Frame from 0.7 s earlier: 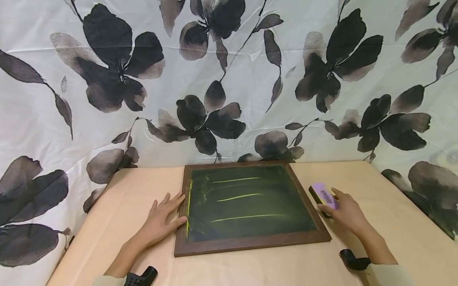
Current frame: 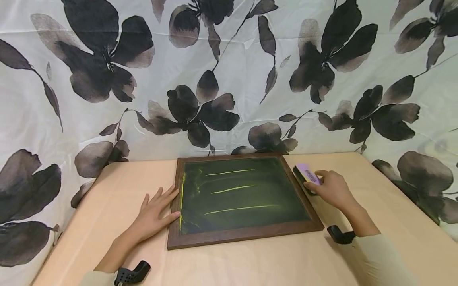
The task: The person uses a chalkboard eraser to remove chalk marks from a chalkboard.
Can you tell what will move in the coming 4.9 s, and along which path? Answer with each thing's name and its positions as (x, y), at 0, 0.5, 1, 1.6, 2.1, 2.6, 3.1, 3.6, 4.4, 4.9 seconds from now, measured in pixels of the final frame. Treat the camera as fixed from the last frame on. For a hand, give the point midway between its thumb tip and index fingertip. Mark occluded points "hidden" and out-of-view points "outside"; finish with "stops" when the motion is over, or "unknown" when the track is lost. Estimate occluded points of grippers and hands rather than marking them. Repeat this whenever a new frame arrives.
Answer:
purple and yellow chalkboard eraser: (307, 177) (273, 168) (268, 167) (242, 165) (216, 166) (208, 168) (215, 169) (249, 164) (266, 163) (250, 163)
right hand: (315, 180) (280, 172) (274, 169) (248, 168) (223, 170) (215, 172) (223, 172) (258, 167) (274, 164) (256, 165)

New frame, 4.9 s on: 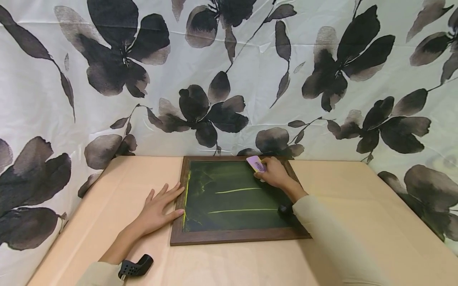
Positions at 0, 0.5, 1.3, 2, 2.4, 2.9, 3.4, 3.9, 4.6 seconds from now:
purple and yellow chalkboard eraser: (257, 165) (225, 166) (209, 174) (261, 176) (269, 180) (266, 180) (251, 181) (226, 182) (208, 185)
right hand: (263, 168) (232, 169) (217, 178) (268, 177) (277, 182) (272, 183) (258, 187) (232, 189) (215, 189)

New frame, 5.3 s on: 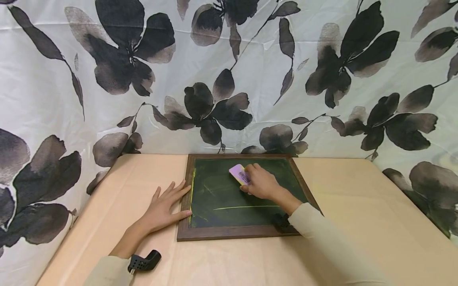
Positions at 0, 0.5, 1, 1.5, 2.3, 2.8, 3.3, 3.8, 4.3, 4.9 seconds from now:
purple and yellow chalkboard eraser: (241, 176) (280, 175) (280, 175) (250, 176) (210, 188) (245, 177) (291, 189) (287, 191) (270, 194) (228, 193)
right hand: (248, 180) (287, 178) (287, 181) (256, 182) (215, 190) (251, 179) (297, 192) (295, 194) (276, 199) (234, 202)

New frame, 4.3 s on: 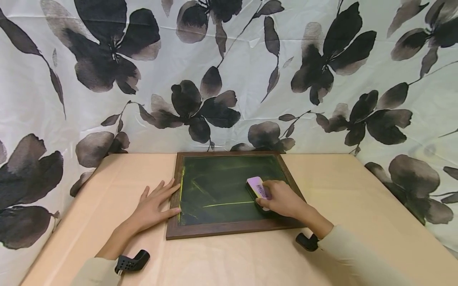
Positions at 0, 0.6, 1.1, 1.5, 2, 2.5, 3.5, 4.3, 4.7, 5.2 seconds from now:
purple and yellow chalkboard eraser: (258, 190) (217, 191) (196, 196) (200, 199) (243, 187) (279, 184) (266, 169) (204, 178) (203, 194) (275, 170)
right hand: (264, 195) (224, 200) (202, 202) (208, 204) (251, 191) (286, 188) (271, 171) (211, 182) (211, 196) (280, 174)

